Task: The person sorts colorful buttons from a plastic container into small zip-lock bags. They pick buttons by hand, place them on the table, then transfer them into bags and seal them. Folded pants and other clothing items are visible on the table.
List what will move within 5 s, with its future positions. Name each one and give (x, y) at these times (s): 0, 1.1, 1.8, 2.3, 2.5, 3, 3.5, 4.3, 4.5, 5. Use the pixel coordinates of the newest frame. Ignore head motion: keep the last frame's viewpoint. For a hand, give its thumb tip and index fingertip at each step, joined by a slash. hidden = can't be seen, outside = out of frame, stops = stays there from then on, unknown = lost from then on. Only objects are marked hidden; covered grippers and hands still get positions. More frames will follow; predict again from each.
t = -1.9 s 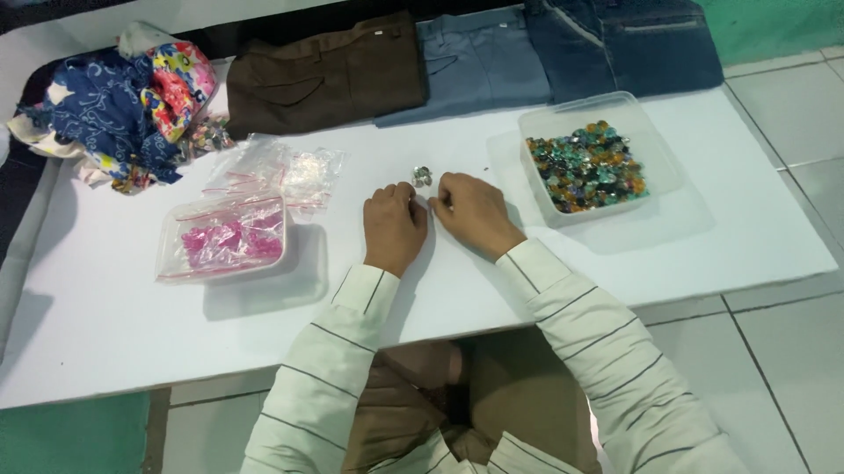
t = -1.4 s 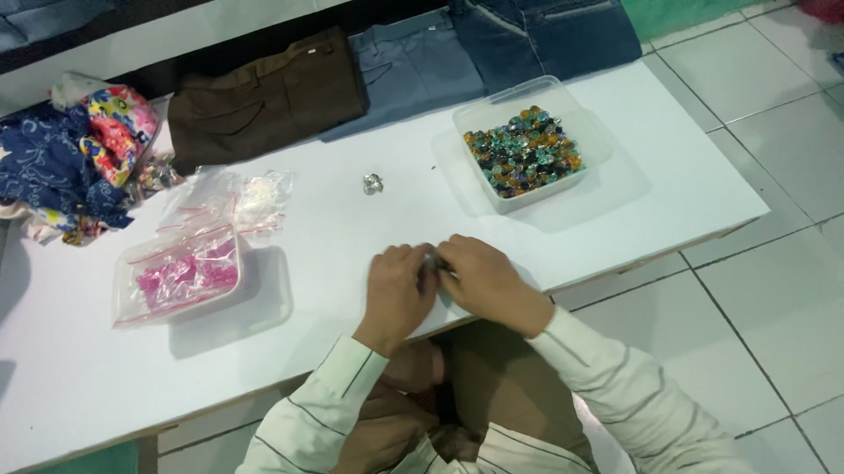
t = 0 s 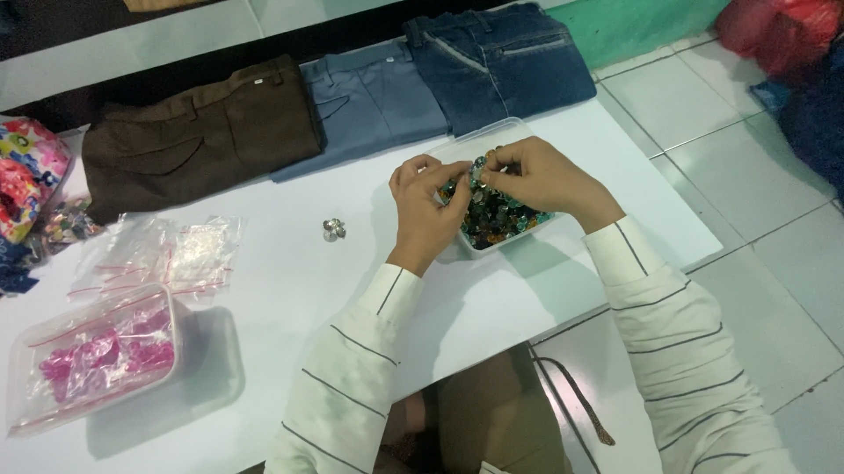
translucent gray button: (476, 170) (473, 173) (477, 173) (480, 172) (476, 170) (413, 197) (337, 237) stops
translucent gray button: hidden hidden (498, 169) (486, 171) (482, 170) (422, 185) (347, 235) stops
left hand: (464, 178)/(471, 166) (465, 178)/(470, 171) (470, 176)/(474, 168) (469, 175)/(473, 165) (467, 175)/(469, 162) (406, 204)/(409, 194) (328, 252)/(330, 245) (323, 248)/(315, 233) (330, 249)/(322, 235) (327, 246)/(324, 235)
right hand: (485, 177)/(481, 182) (485, 176)/(479, 170) (492, 182)/(477, 163) (488, 176)/(472, 166) (487, 176)/(475, 169) (426, 185)/(412, 180) (355, 235)/(347, 233) stops

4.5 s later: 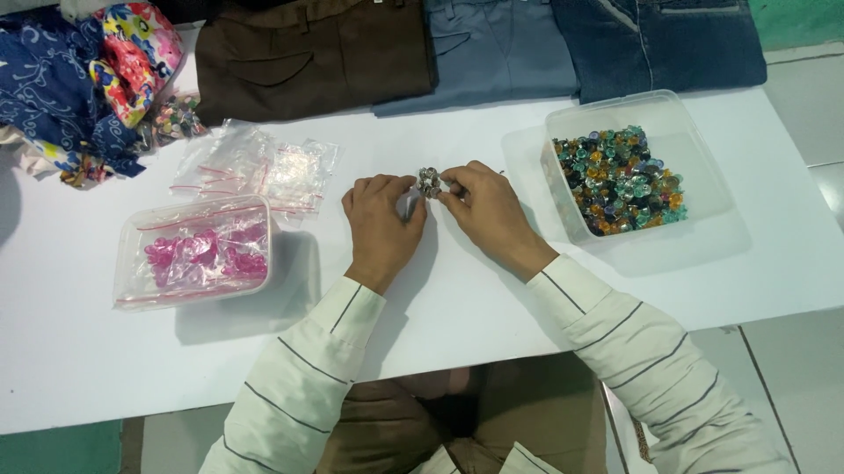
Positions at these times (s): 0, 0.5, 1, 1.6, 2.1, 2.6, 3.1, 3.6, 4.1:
left hand: (419, 202)/(414, 185) (417, 198)/(415, 186) (450, 258)/(439, 228) (506, 282)/(505, 264) (611, 201)/(619, 194) (619, 153)/(642, 147) (611, 153)/(630, 148) stops
right hand: (446, 194)/(442, 180) (447, 195)/(443, 183) (469, 249)/(469, 231) (543, 319)/(533, 298) (705, 270)/(684, 240) (657, 192)/(650, 189) (641, 179)/(635, 178) (638, 180)/(629, 177) (647, 167)/(636, 159)

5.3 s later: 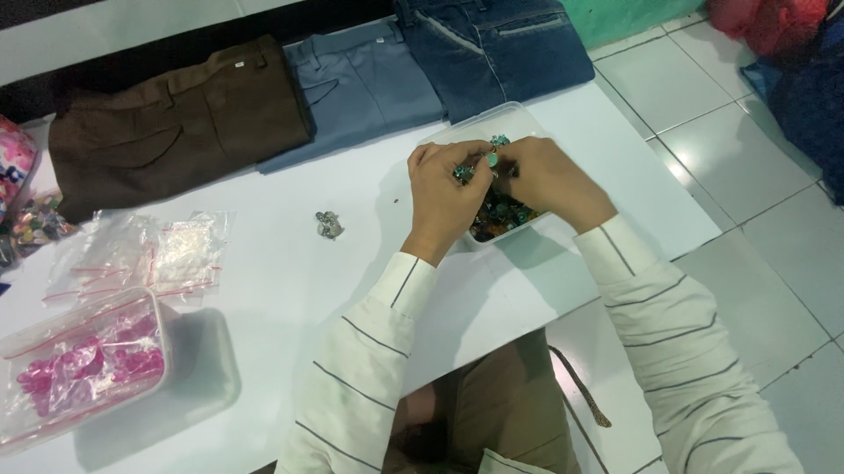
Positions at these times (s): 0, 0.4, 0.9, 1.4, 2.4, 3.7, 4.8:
small smoky button: hidden hidden hidden hidden (489, 165) (333, 239) (328, 241)
left hand: (486, 160)/(491, 149) (484, 161)/(493, 150) (485, 164)/(494, 154) (488, 166)/(495, 155) (485, 173)/(489, 159) (325, 250)/(327, 238) (316, 246)/(312, 242)
right hand: (502, 177)/(494, 167) (507, 173)/(493, 161) (506, 181)/(501, 179) (494, 184)/(495, 180) (497, 176)/(494, 167) (341, 240)/(339, 238) (333, 246)/(341, 241)

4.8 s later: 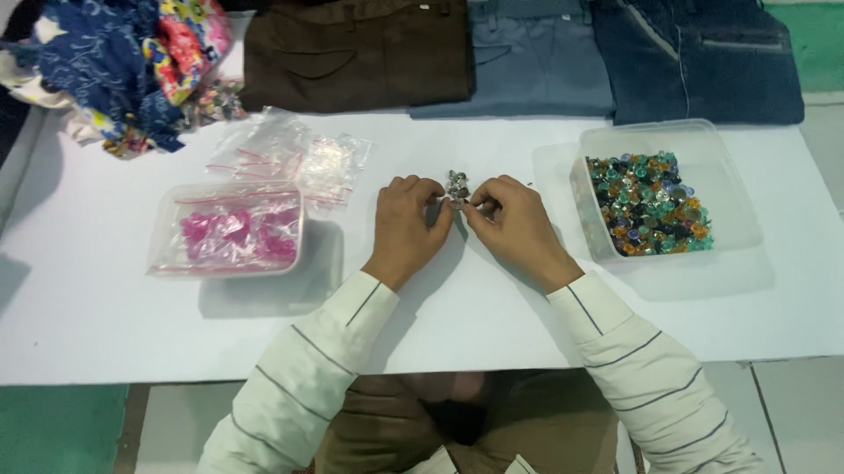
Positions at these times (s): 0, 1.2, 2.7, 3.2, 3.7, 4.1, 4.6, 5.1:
small clear zip-lock bag: hidden (321, 170) (432, 98) (420, 100) (418, 113) (412, 122) (427, 127) (431, 138)
left hand: (446, 203)/(442, 198) (309, 187)/(307, 176) (440, 121)/(436, 133) (436, 134)/(440, 128) (438, 136)/(440, 134) (432, 139)/(436, 146) (428, 153)/(425, 166) (423, 154)/(419, 117)
right hand: (466, 208)/(473, 207) (331, 214)/(329, 205) (431, 147)/(441, 134) (436, 141)/(429, 136) (430, 147)/(426, 143) (437, 148)/(426, 148) (442, 145)/(438, 142) (444, 147)/(435, 127)

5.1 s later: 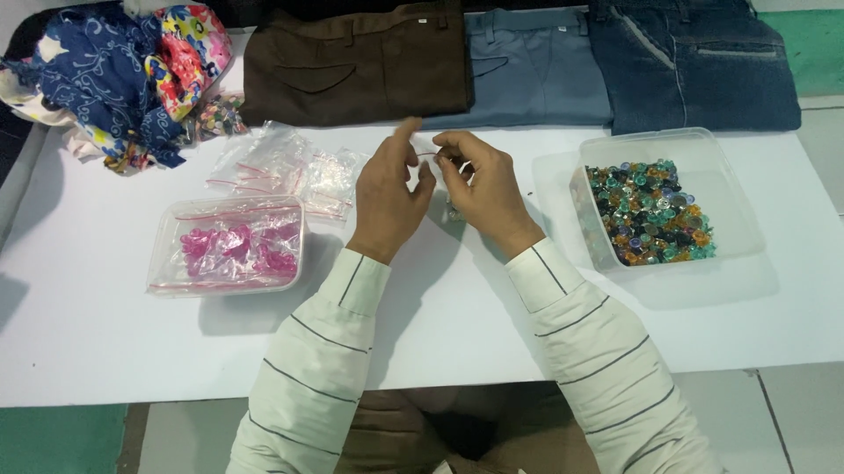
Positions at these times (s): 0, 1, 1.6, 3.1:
small clear zip-lock bag: (429, 150) (435, 168) stops
left hand: (421, 166)/(416, 130) (433, 169)/(429, 165) (458, 189)/(448, 139) (450, 180)/(437, 142)
right hand: (442, 160)/(432, 140) (446, 176)/(433, 135) (449, 152)/(449, 164) (451, 151)/(446, 142)

